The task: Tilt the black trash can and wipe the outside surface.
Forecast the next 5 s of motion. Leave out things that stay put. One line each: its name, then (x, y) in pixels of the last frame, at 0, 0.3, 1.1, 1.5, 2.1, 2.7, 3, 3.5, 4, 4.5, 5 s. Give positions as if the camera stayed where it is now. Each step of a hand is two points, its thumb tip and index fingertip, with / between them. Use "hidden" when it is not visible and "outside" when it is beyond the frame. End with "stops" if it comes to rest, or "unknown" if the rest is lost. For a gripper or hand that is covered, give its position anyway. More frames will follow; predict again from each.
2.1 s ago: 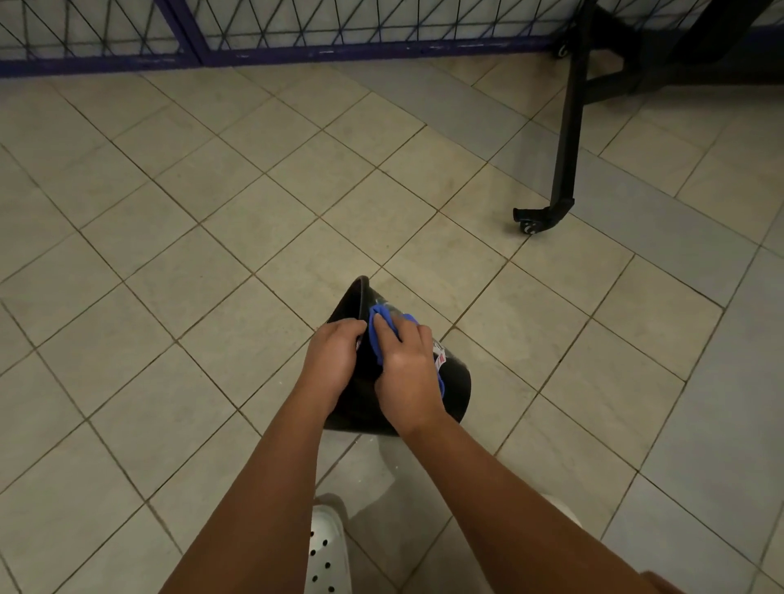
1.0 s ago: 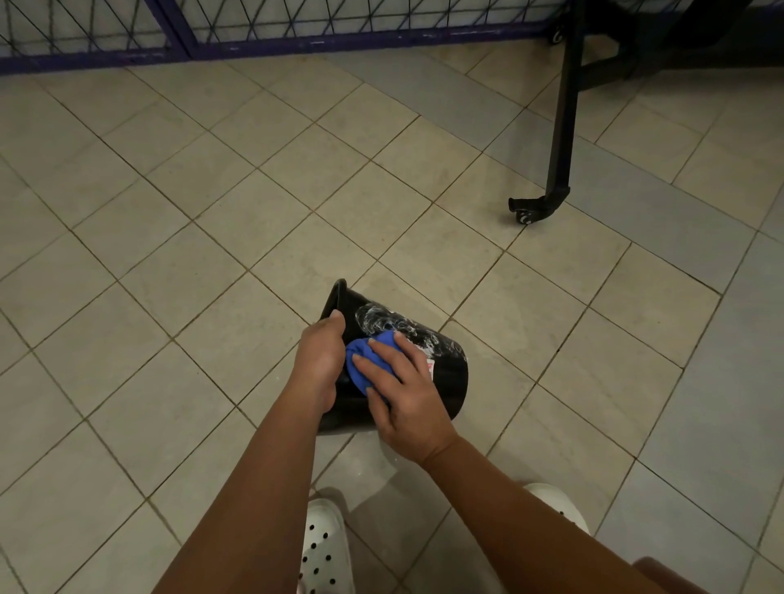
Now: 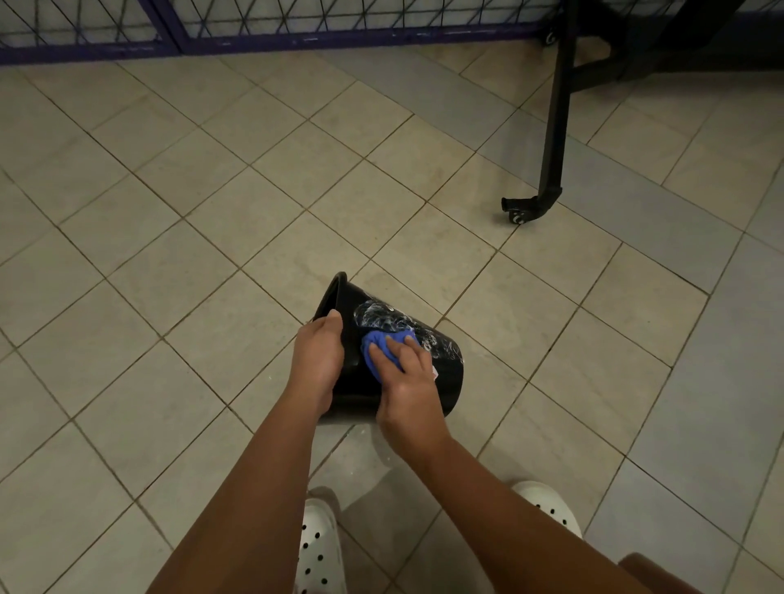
blue cloth: (387, 348) (369, 340) (368, 340) (375, 344) (394, 340) (398, 363) (420, 348) (432, 355) (431, 362) (429, 353) (422, 356)
left hand: (335, 313)/(361, 325) (337, 310)/(356, 334) (333, 316)/(355, 337) (335, 314)/(356, 335) (333, 317)/(354, 336) (326, 310)/(348, 331) (330, 310)/(350, 335) (333, 310)/(352, 333) (340, 307)/(352, 336) (342, 311)/(352, 339) (331, 315)/(345, 340)
right hand: (387, 380)/(378, 344) (368, 370)/(359, 328) (362, 373)/(349, 329) (366, 380)/(355, 331) (385, 373)/(387, 321) (391, 415)/(383, 359) (413, 378)/(420, 326) (426, 390)/(423, 344) (418, 408)/(425, 358) (419, 386)/(426, 335) (414, 390)/(414, 340)

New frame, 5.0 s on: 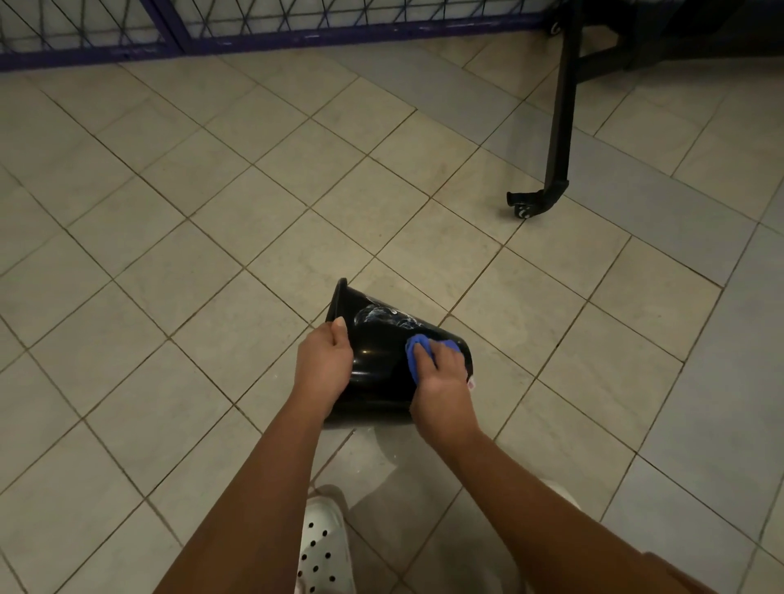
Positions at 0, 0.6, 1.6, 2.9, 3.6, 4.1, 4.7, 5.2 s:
black trash can: (386, 359) (389, 360) (392, 362) (390, 363) (394, 376) (394, 375) (387, 379) (388, 378)
blue cloth: (428, 353) (429, 336) (440, 338) (429, 351) (449, 357) (435, 374) (408, 350) (405, 346)
left hand: (334, 312)/(349, 337) (337, 313)/(352, 339) (339, 314)/(355, 339) (341, 319)/(357, 341) (356, 318)/(372, 334) (349, 312)/(366, 338) (341, 316)/(360, 341) (345, 316)/(363, 344)
right hand: (419, 387)/(419, 337) (435, 357)/(431, 322) (443, 363)/(443, 325) (413, 379)/(419, 329) (442, 367)/(457, 342) (425, 391)/(424, 361) (401, 363)/(404, 340) (398, 359)/(401, 335)

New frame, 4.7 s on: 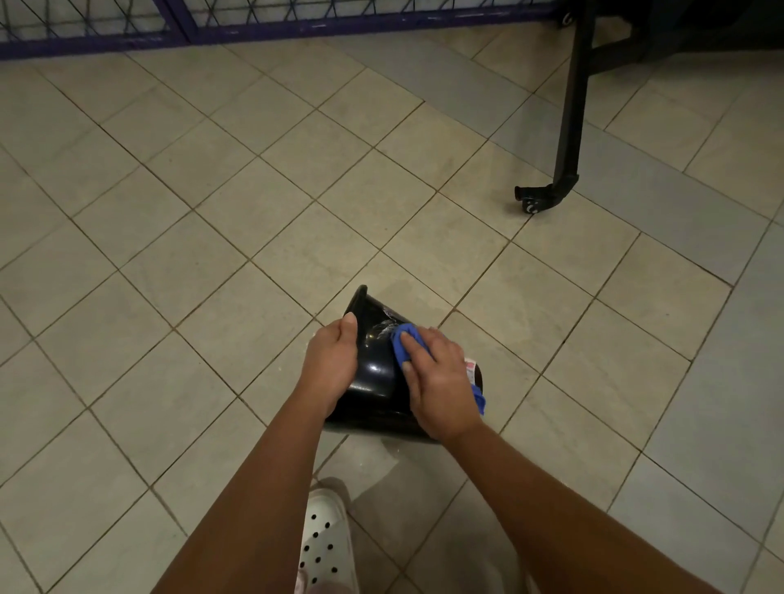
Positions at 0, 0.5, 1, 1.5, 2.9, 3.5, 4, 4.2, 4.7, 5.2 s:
blue cloth: (414, 344) (410, 339) (392, 333) (389, 350) (390, 326) (402, 333) (444, 343) (401, 325) (450, 334) (480, 372)
left hand: (347, 309)/(366, 334) (351, 309)/(368, 337) (348, 312)/(373, 331) (346, 315)/(370, 337) (348, 304)/(374, 320) (346, 306)/(367, 323) (348, 307)/(369, 324) (349, 308)/(371, 326) (343, 313)/(361, 330) (332, 312)/(352, 327)
right hand: (407, 357)/(409, 334) (403, 353)/(406, 329) (382, 348)/(385, 321) (370, 383)/(364, 343) (385, 341)/(382, 313) (390, 355)/(403, 324) (436, 356)/(443, 343) (389, 338)/(394, 316) (453, 343)/(455, 339) (475, 380)/(476, 375)

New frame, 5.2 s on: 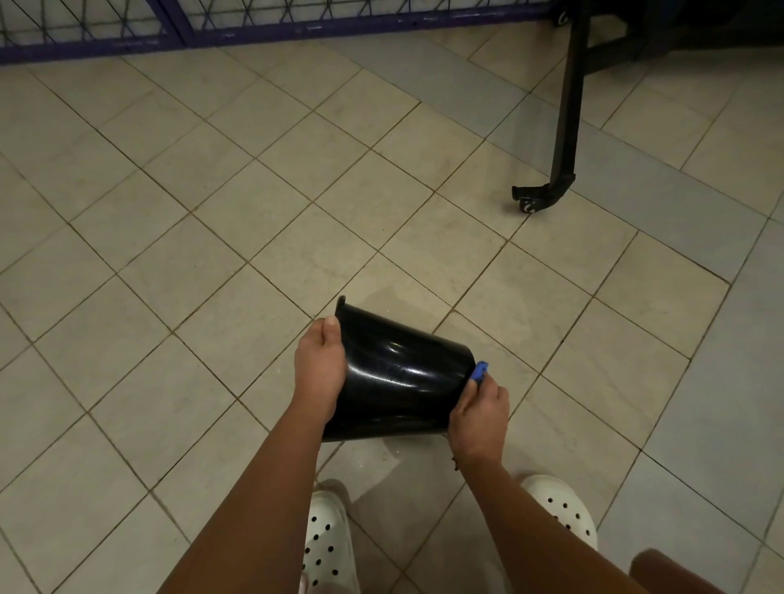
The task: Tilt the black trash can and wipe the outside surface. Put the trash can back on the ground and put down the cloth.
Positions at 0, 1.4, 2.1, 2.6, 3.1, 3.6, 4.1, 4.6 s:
black trash can: (394, 377) (302, 304) (309, 342) (309, 345) stops
blue cloth: (479, 372) (459, 427) (457, 427) (462, 421) (473, 407) (458, 411) (446, 379) (441, 368)
left hand: (330, 315)/(350, 329) (355, 321)/(351, 309) (359, 418)/(358, 400) (376, 404)/(358, 391) (461, 387)/(434, 359) (455, 428)/(438, 387) (435, 381)/(447, 365) (434, 406)/(424, 368)
right hand: (473, 381)/(474, 376) (461, 382)/(468, 378) (454, 391)/(465, 379) (474, 398)/(460, 384) (487, 385)/(476, 369) (475, 396)/(472, 354) (467, 380)/(475, 324) (458, 385)/(464, 339)

